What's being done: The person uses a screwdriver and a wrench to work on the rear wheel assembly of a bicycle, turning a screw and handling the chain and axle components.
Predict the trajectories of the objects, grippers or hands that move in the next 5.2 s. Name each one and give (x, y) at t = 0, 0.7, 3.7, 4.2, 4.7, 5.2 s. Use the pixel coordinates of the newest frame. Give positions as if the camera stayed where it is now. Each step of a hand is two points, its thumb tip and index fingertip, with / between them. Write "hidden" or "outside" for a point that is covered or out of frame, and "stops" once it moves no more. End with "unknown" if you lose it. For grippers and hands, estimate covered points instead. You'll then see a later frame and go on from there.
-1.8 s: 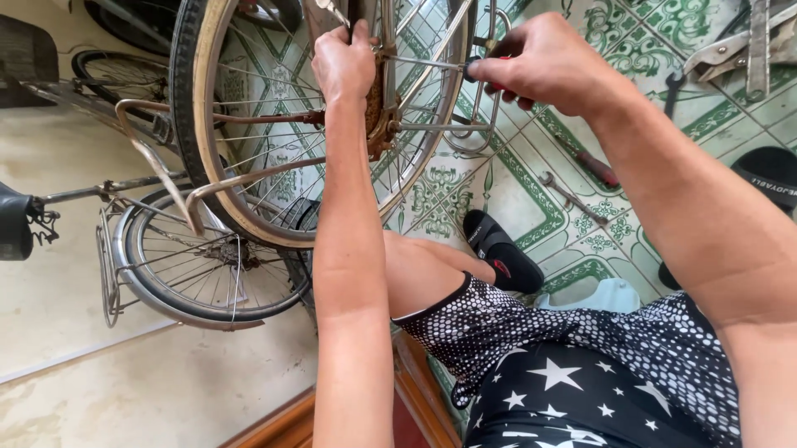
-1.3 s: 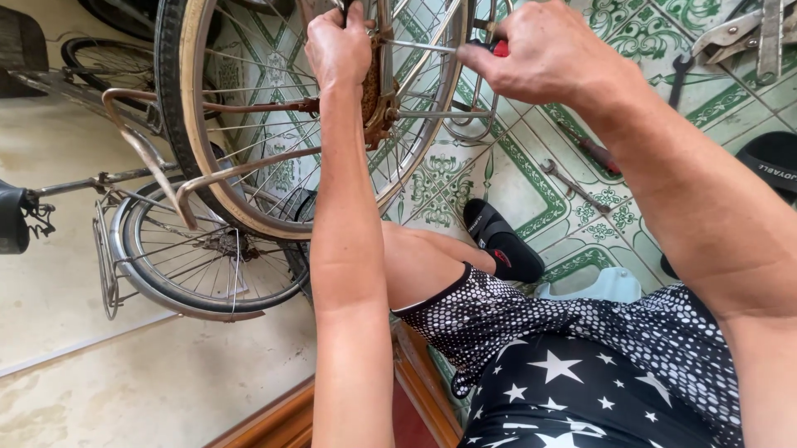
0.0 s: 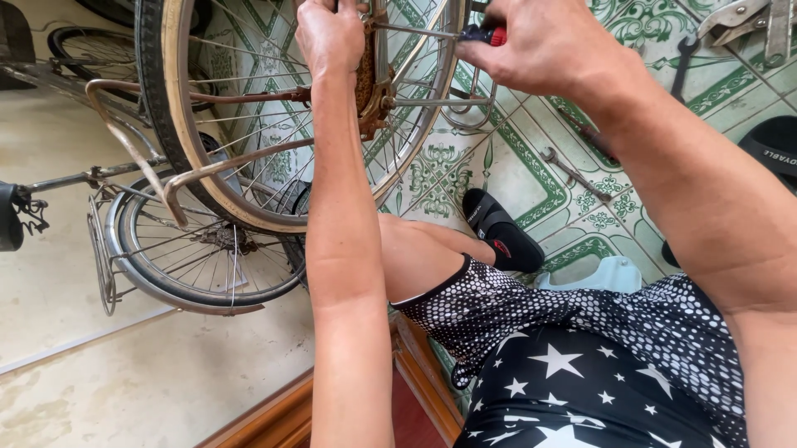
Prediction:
left hand: outside/(360, 8) outside/(337, 3) unknown
right hand: (462, 49)/(486, 31) (468, 52)/(471, 20) (477, 68)/(492, 84) unknown

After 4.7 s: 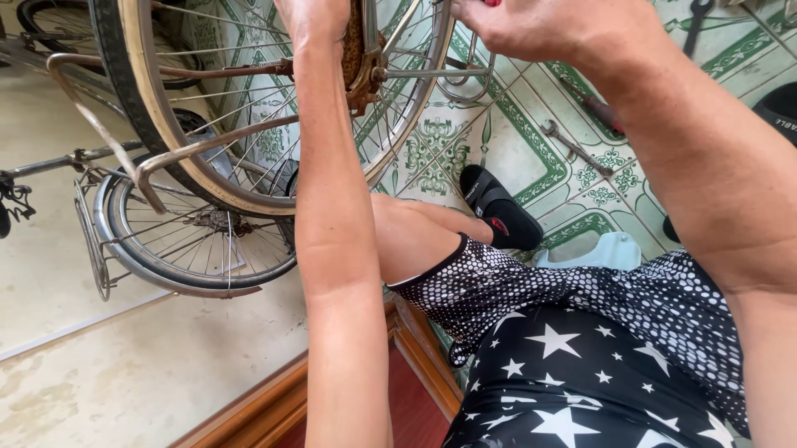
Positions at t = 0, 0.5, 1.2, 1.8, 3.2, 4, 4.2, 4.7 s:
right hand: outside/(471, 7) (458, 13)/(490, 14) (467, 18)/(496, 10) (457, 7)/(482, 12) (469, 18)/(501, 14) (463, 9)/outside (464, 11)/outside (463, 8)/outside

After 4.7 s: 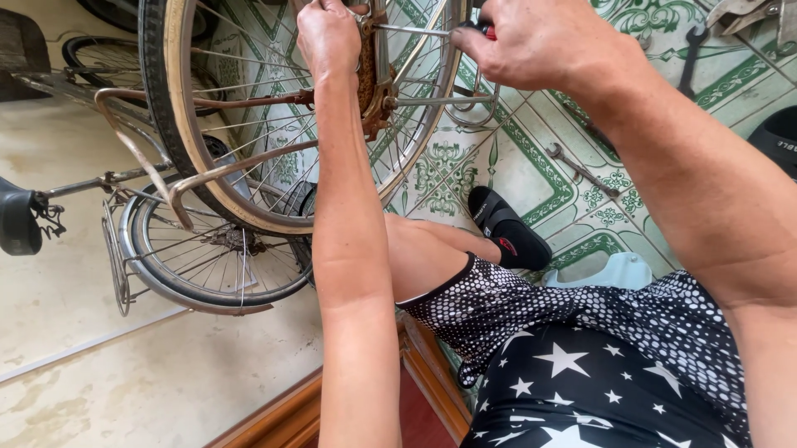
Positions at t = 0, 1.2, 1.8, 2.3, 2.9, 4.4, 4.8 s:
screwdriver with red and black handle: (458, 32) (459, 23) (459, 26) (451, 25) (442, 24) stops
left hand: outside/(351, 8) (333, 7)/(349, 16) (334, 6)/(344, 18) outside/(322, 9) (321, 5)/(324, 20) stops

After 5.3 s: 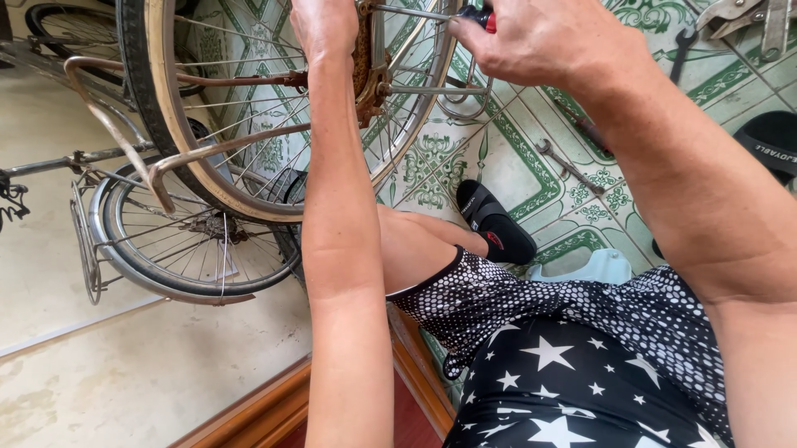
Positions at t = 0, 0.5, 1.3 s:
right hand: (458, 29)/(481, 12) (456, 24)/(488, 12) (467, 27)/(502, 6)

